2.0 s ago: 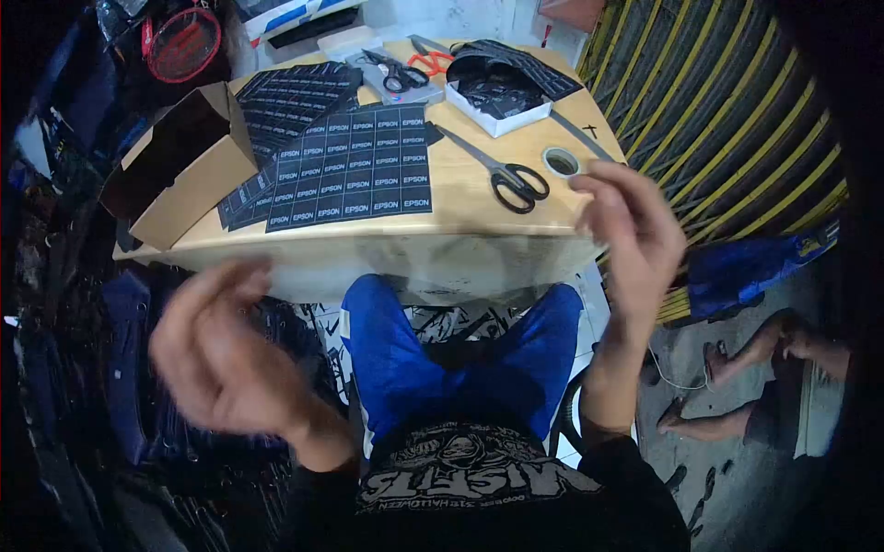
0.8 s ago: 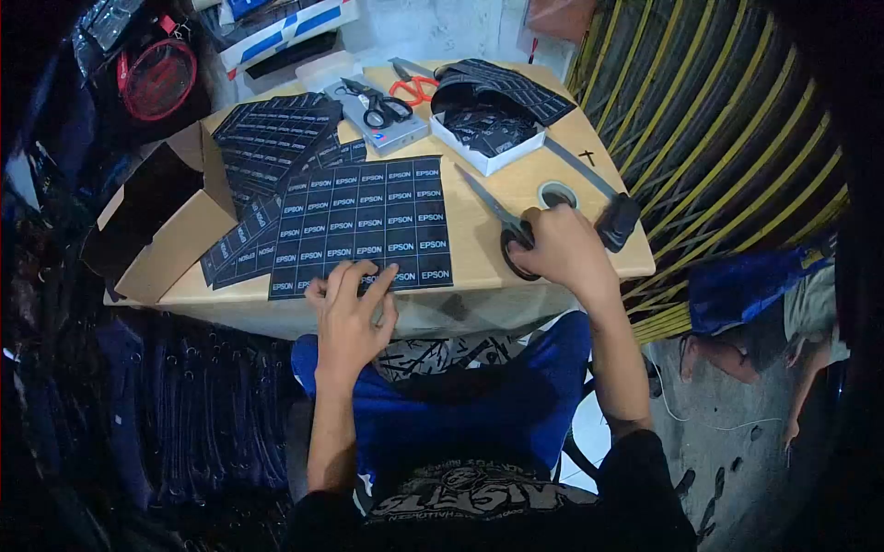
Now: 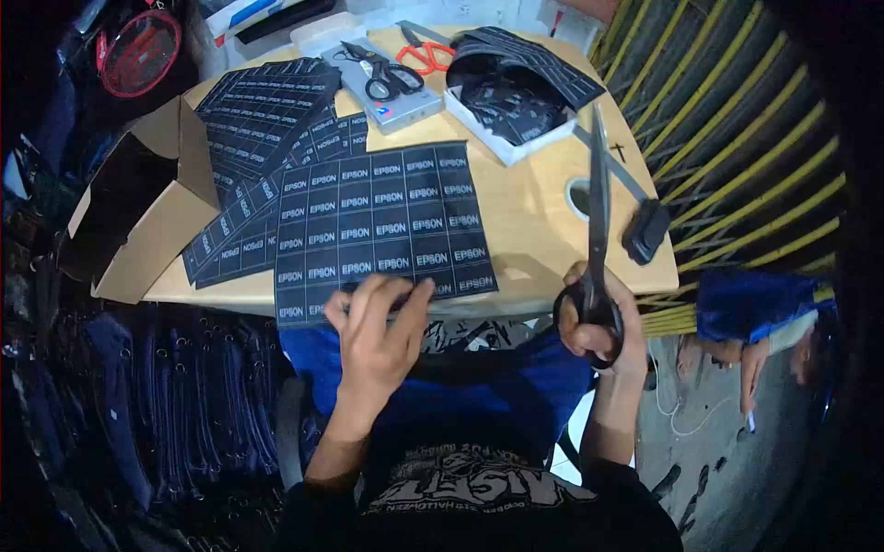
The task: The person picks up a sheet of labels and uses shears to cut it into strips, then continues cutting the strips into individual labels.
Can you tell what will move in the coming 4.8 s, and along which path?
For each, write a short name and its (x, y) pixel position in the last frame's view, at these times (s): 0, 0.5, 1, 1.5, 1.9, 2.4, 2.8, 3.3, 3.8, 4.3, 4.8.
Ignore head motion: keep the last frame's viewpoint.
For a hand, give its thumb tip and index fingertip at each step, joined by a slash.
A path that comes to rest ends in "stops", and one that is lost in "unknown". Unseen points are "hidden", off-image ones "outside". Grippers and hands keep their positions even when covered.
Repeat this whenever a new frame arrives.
large black-handled shears: (595, 262) (556, 350) (506, 391) (485, 378) (479, 372) (476, 368) stops
black EPSON label sheet: (378, 229) (384, 240) (388, 242) (393, 254) (397, 258) (395, 264) (394, 265) (393, 262) (396, 265) stops
left hand: (414, 309)/(426, 286) (438, 340)/(446, 334) (440, 304)/(454, 312) (439, 311)/(450, 329) (453, 317)/(459, 324) (453, 320)/(459, 329) (455, 322)/(460, 327) (453, 321)/(460, 330) (460, 326)/(462, 329) stops
right hand: (583, 339)/(566, 276) (534, 391)/(533, 354) (491, 447)/(495, 415) (467, 428)/(475, 397) (456, 419)/(467, 391) (451, 417)/(465, 385) stops

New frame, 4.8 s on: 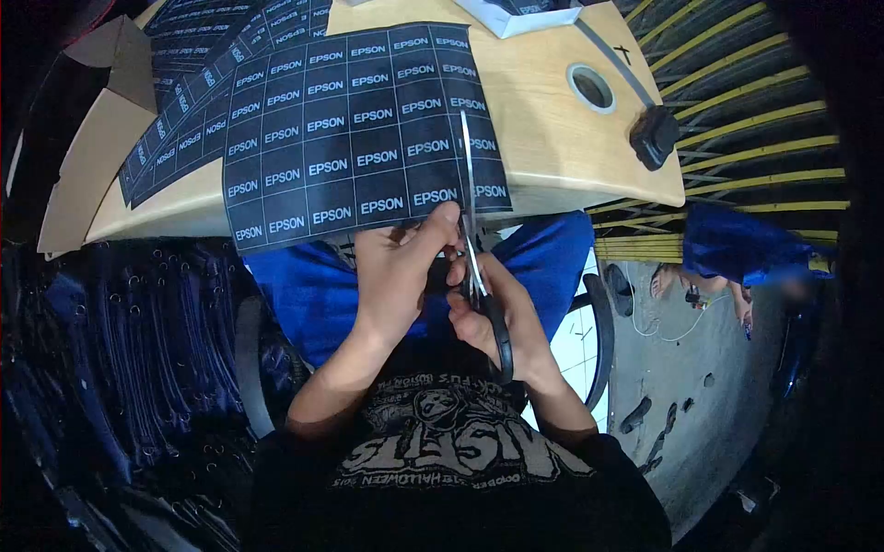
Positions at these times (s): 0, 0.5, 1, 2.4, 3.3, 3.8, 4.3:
black EPSON label sheet: (362, 134) (364, 134) (361, 137) (359, 141) (350, 147) (347, 154) (344, 159)
left hand: (452, 214)/(452, 213) (452, 211)/(457, 219) (449, 210)/(455, 220) (450, 215)/(452, 227) (445, 225)/(445, 234) (446, 231)/(447, 236) (443, 233)/(444, 236)
right hand: (442, 326)/(454, 282) (443, 326)/(457, 282) (441, 325)/(457, 281) (435, 313)/(451, 274) (433, 309)/(445, 279) stops

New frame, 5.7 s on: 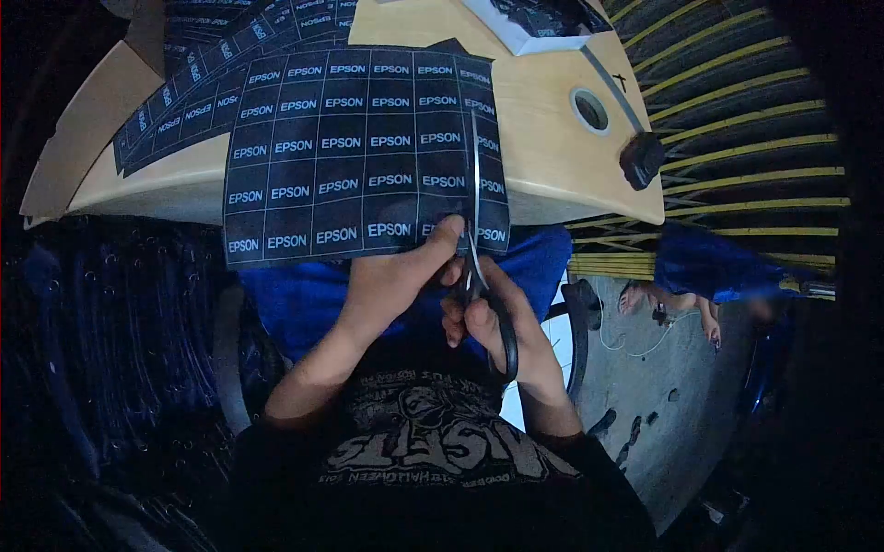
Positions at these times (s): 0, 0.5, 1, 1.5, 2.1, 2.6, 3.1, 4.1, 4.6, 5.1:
black EPSON label sheet: (367, 153) (367, 156) (373, 159) (370, 158) (373, 156) (369, 158) (368, 160) (364, 167) stops
left hand: (454, 221)/(454, 227) (448, 221)/(451, 228) (456, 226)/(455, 241) (455, 226)/(458, 233) (451, 228)/(455, 237) (452, 231)/(453, 239) (451, 238)/(448, 234) (448, 246)/(443, 233) (449, 251)/(444, 238) (440, 250)/(442, 240)
right hand: (461, 310)/(448, 284) (453, 306)/(446, 280) (464, 303)/(451, 284) (448, 304)/(451, 288) (440, 300)/(450, 282) (441, 299)/(448, 278) (439, 297)/(444, 271) (438, 291)/(444, 269) (440, 288)/(444, 265) (446, 286)/(444, 267)

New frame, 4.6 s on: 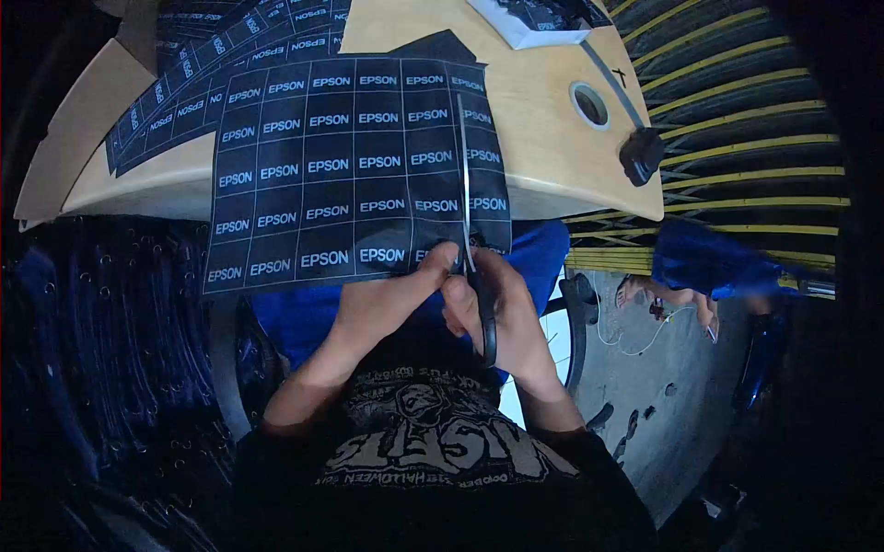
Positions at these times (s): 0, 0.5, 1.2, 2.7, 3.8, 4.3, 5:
large black-handled shears: (468, 240) (468, 238) (482, 255) (472, 222) (472, 218) (476, 213) (472, 208)
black EPSON label sheet: (358, 167) (357, 164) (367, 166) (370, 152) (368, 156) stops
left hand: (447, 248)/(442, 235) (438, 247)/(440, 237) (448, 251)/(445, 235) (387, 212)/(401, 199) (407, 225)/(412, 221) stops
right hand: (438, 287)/(442, 262) (444, 284)/(442, 264) (473, 309)/(445, 286) (440, 265)/(443, 241) (442, 254)/(442, 243) (447, 251)/(445, 236) (441, 246)/(445, 232)

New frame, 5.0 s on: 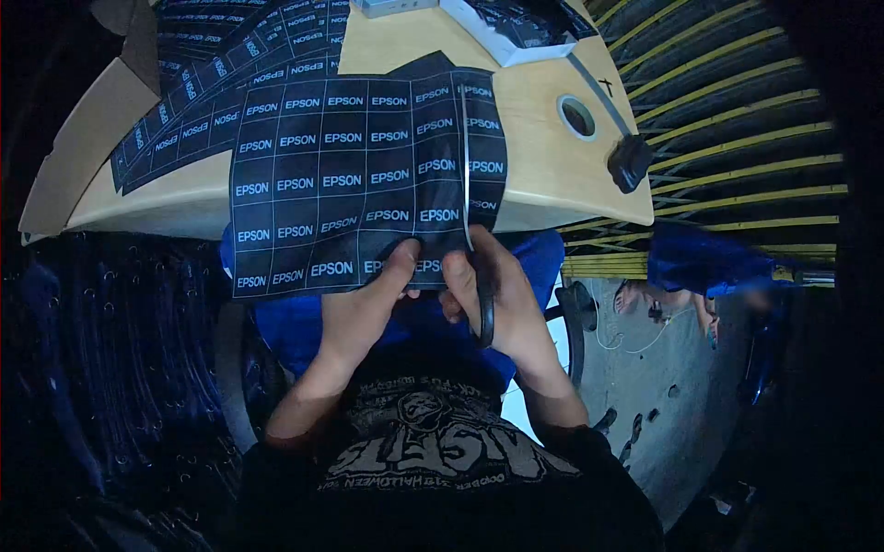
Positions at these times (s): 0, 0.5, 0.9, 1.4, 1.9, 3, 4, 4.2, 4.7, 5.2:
large black-handled shears: (467, 224) (467, 221) (469, 216) (469, 213) (467, 208) (467, 202) (466, 193) (467, 192) (467, 190) (466, 184)
black EPSON label sheet: (366, 181) (365, 183) (366, 185) (366, 186) (364, 188) (363, 192) (359, 201) stops
left hand: (408, 246)/(411, 237) (408, 246)/(410, 243) (407, 248)/(410, 244) (407, 252)/(408, 243) (405, 255)/(404, 242) (405, 260)/(403, 244) (407, 268)/(405, 254) (409, 270)/(408, 256) (408, 270)/(402, 252) (404, 271)/(399, 252)
right hand: (438, 260)/(442, 247) (437, 256)/(443, 246) (444, 248)/(446, 243) (441, 246)/(445, 239) (437, 239)/(443, 232) (435, 228)/(444, 223) (438, 217)/(442, 223) (443, 212)/(446, 216) (445, 210)/(443, 214) (443, 202)/(444, 214)

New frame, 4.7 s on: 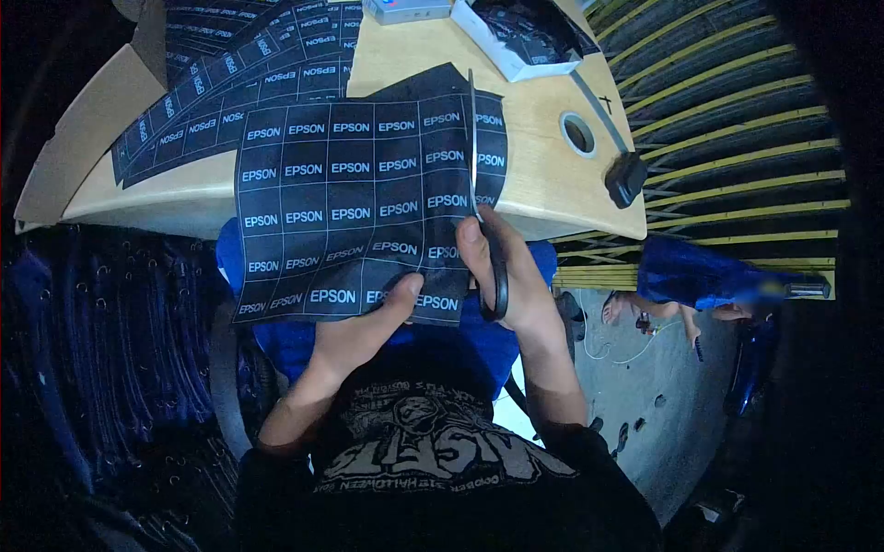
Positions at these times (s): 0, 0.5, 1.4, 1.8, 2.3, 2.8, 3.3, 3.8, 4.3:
large black-handled shears: (475, 201) (475, 196) (482, 188) (484, 184) (502, 174) (537, 181) (544, 185) (554, 193) (573, 198)
black EPSON label sheet: (370, 210) (368, 209) (372, 209) (372, 210) (392, 196) (442, 177) (442, 166) (455, 155) (459, 161)
left hand: (416, 277)/(410, 259) (412, 278)/(407, 259) (412, 285)/(406, 257) (414, 290)/(407, 259) (408, 379)/(421, 350) (503, 87)/(508, 32) (491, 93)/(509, 52) (520, 90)/(497, 78) (510, 95)/(506, 70)
right hand: (456, 220)/(449, 224) (455, 212)/(451, 224) (457, 206)/(460, 215) (461, 201)/(462, 210) (477, 193)/(479, 187) (508, 218)/(497, 189) (523, 259)/(514, 208) (538, 295)/(519, 210) (568, 308)/(529, 205)

